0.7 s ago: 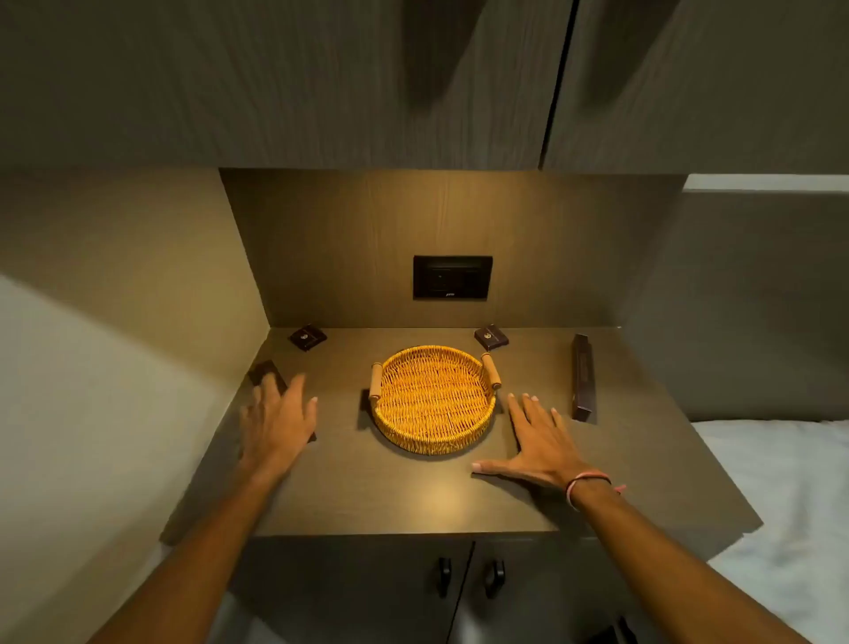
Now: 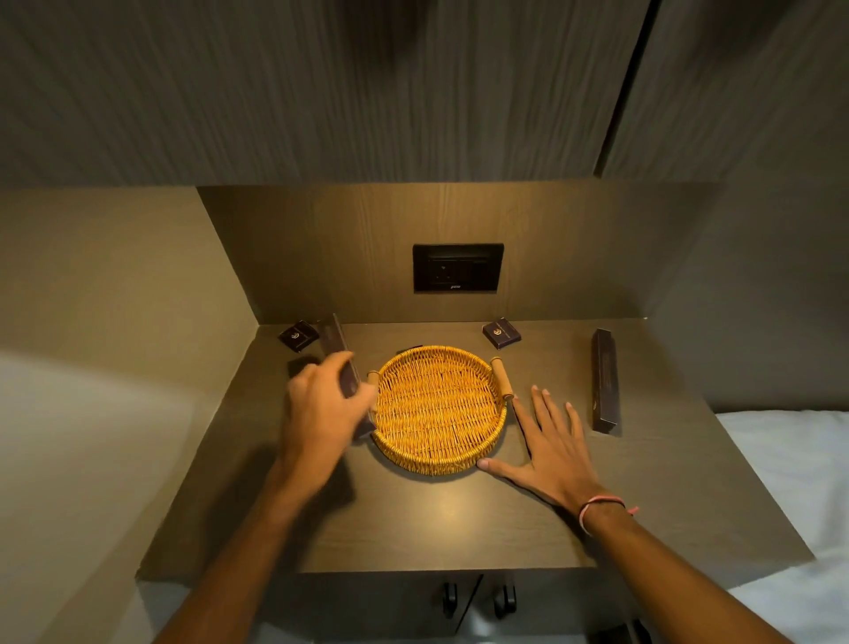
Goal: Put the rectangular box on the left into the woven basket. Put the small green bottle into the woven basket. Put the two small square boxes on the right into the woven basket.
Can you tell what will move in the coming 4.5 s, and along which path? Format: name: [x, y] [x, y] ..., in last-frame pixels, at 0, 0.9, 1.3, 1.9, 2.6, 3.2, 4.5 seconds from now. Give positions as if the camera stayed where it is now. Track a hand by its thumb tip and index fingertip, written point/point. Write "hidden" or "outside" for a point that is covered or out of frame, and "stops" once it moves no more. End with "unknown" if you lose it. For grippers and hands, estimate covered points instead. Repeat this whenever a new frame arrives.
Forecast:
long brown rectangular box: [348, 378] [414, 419] [401, 452] stops
round woven basket: [438, 406] [438, 406] [435, 405] [439, 439] stops
small green bottle: hidden hidden hidden [410, 352] [410, 353] [412, 382] [407, 387]
small dark square box: [500, 332] [500, 332] [500, 332] [500, 332] [500, 332] [500, 332] [452, 367]
left hand: [373, 383]/[353, 353] [402, 407]/[392, 397] [333, 414]/[319, 386] stops
right hand: [483, 463]/[514, 392] [487, 461]/[514, 391] [501, 376]/[513, 357] [482, 393]/[479, 372] [421, 361]/[413, 347] [417, 381]/[404, 371] [437, 379]/[449, 355]

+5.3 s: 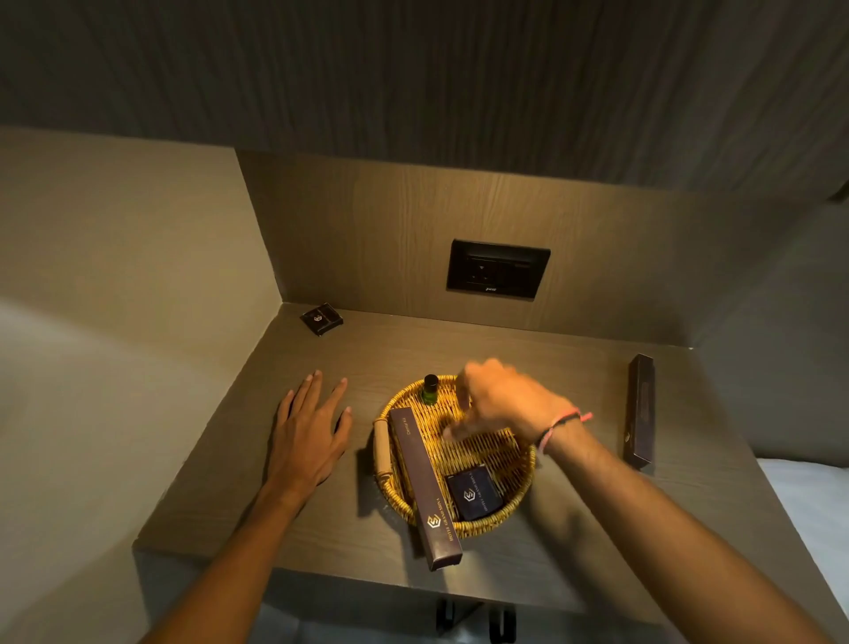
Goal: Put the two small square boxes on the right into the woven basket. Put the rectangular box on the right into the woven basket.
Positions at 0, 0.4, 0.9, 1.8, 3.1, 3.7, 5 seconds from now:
small dark square box: [321, 319] [321, 319] [322, 320] [344, 341] [447, 451] [458, 451] [458, 451]
long brown rectangular box: [641, 410] [641, 410] [641, 410] [641, 410] [641, 410] [644, 409] [492, 397]
left hand: [346, 411]/[338, 379] [346, 411]/[337, 380] [338, 402]/[318, 370] [338, 399]/[309, 369] [363, 418]/[341, 373] stops
right hand: [446, 443]/[464, 405] [399, 345]/[391, 320] [360, 336]/[324, 304] [353, 352]/[347, 329] [432, 464]/[453, 429] [618, 406]/[639, 373] [471, 388]/[477, 353]

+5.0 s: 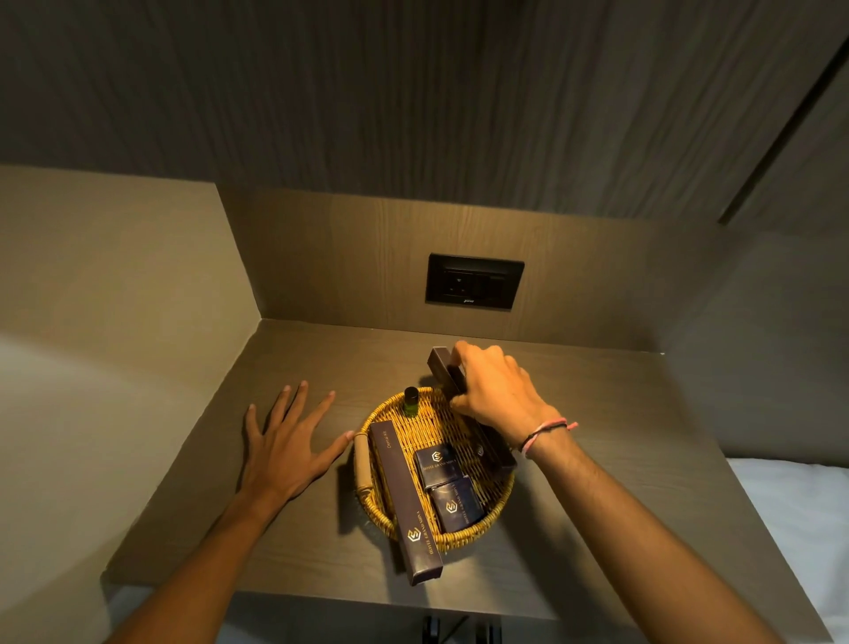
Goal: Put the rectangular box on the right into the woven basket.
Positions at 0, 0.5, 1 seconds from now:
long brown rectangular box: [470, 408] [491, 454] [489, 452]
left hand: [347, 432]/[328, 388] [347, 432]/[328, 389] [318, 410]/[317, 390]
right hand: [450, 399]/[455, 364] [469, 428]/[470, 403] [483, 368]/[473, 357]

